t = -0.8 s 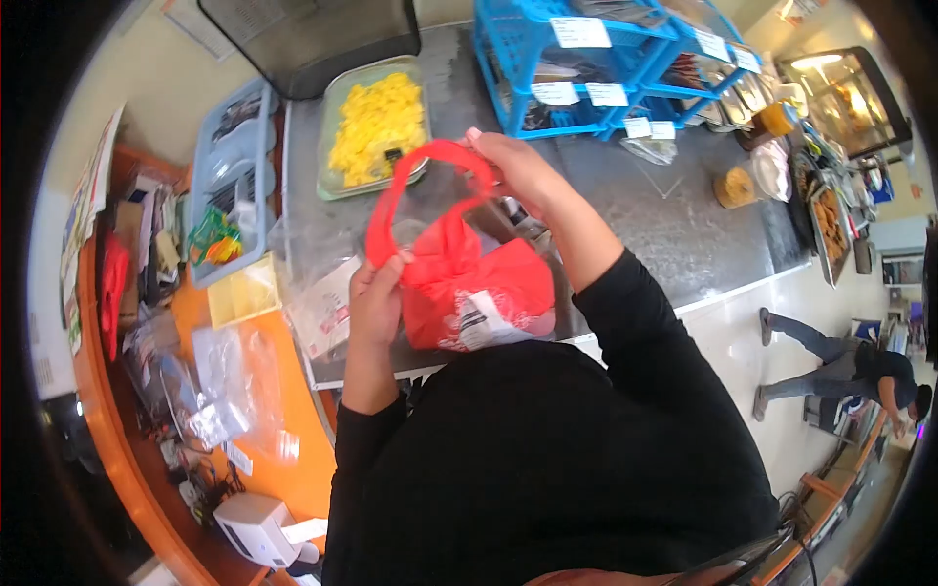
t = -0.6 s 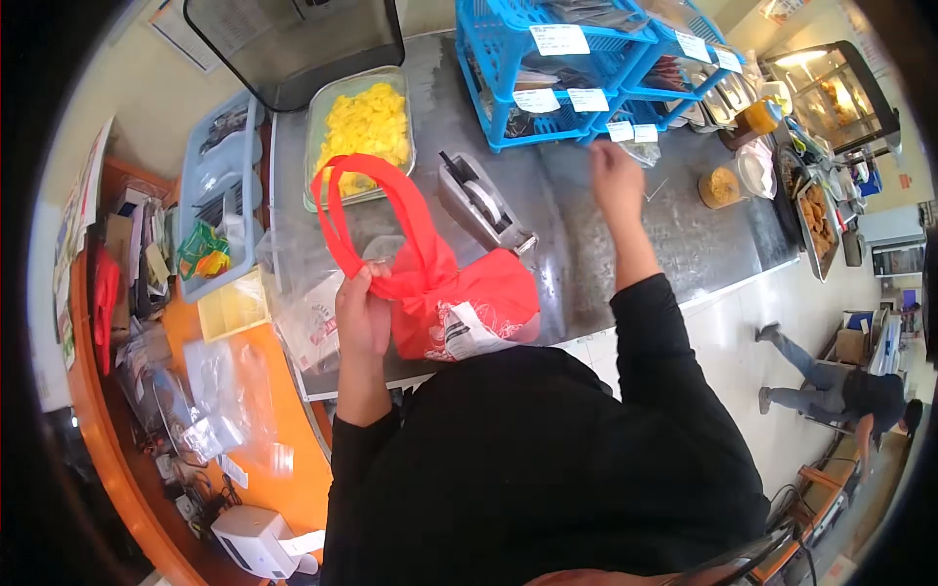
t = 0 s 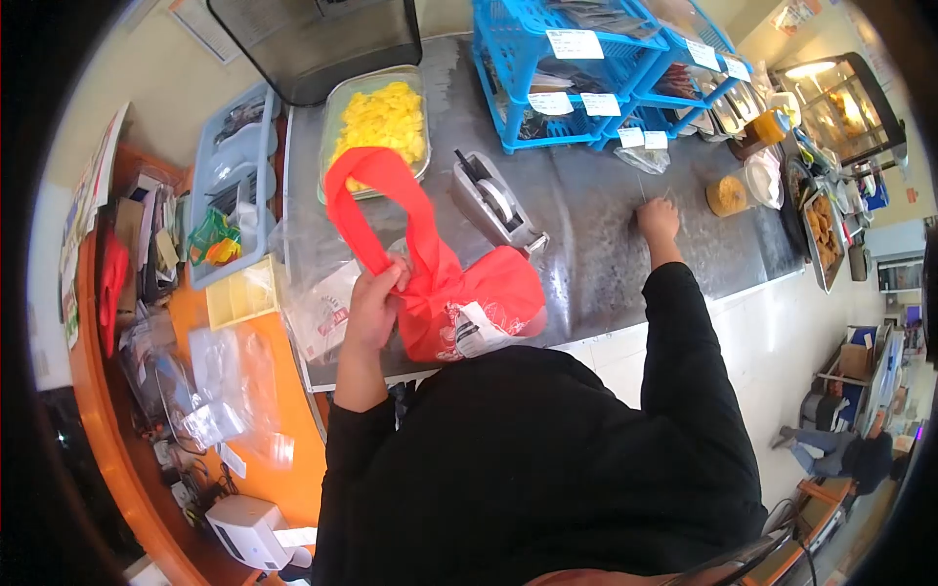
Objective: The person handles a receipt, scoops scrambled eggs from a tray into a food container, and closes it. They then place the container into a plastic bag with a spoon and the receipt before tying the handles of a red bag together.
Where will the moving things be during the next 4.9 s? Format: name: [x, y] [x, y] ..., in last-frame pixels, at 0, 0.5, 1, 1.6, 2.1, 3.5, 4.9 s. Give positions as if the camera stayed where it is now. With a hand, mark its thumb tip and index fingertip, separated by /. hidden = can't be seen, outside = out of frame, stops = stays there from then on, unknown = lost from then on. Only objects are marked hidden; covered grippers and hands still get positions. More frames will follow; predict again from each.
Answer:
red bag with handles and receipt: [462, 293] [448, 299] [451, 300] [442, 301] [432, 306] [422, 309] [431, 303]
thin white zip tie: [643, 195] [646, 198] [645, 207] [406, 266] [379, 265] [359, 278] hidden
left hand: [390, 259]/[404, 266] [409, 312]/[396, 279] [402, 296]/[393, 285] [394, 276]/[395, 260] [386, 310]/[393, 262] [390, 278]/[394, 274] [413, 306]/[404, 292]
right hand: [645, 206]/[656, 205] [647, 210]/[652, 211] [649, 211]/[657, 214] [487, 252]/[480, 243] [465, 260]/[451, 250] [423, 281]/[410, 258] [417, 312]/[393, 293]

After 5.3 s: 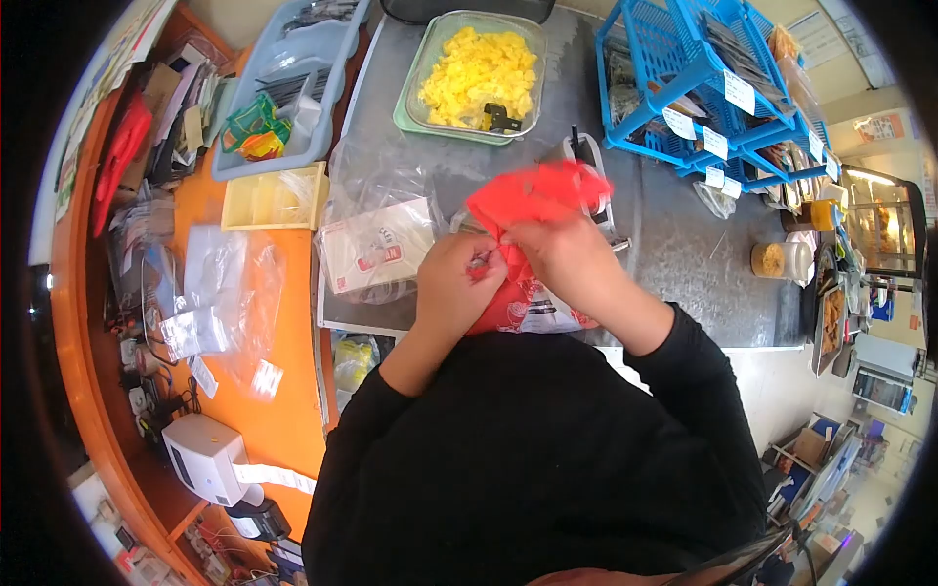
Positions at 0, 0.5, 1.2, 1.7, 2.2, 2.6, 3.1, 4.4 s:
red bag with handles and receipt: [525, 286] [530, 287] [528, 276] [528, 276] [526, 277] [522, 280] [525, 279] [565, 298]
thin white zip tie: hidden hidden [519, 238] [518, 237] [514, 238] [505, 247] [506, 233] [539, 276]
left hand: [498, 260]/[489, 248] [510, 267]/[511, 268] [507, 245]/[509, 233] [506, 244]/[507, 233] [506, 247]/[504, 235] [501, 245]/[490, 228] [494, 239]/[494, 227] [546, 273]/[545, 244]
right hand: [514, 245]/[501, 217] [527, 241]/[526, 230] [531, 234]/[553, 226] [531, 236]/[537, 222] [527, 239]/[541, 224] [519, 251]/[529, 231] [528, 240]/[522, 231] [683, 280]/[660, 292]

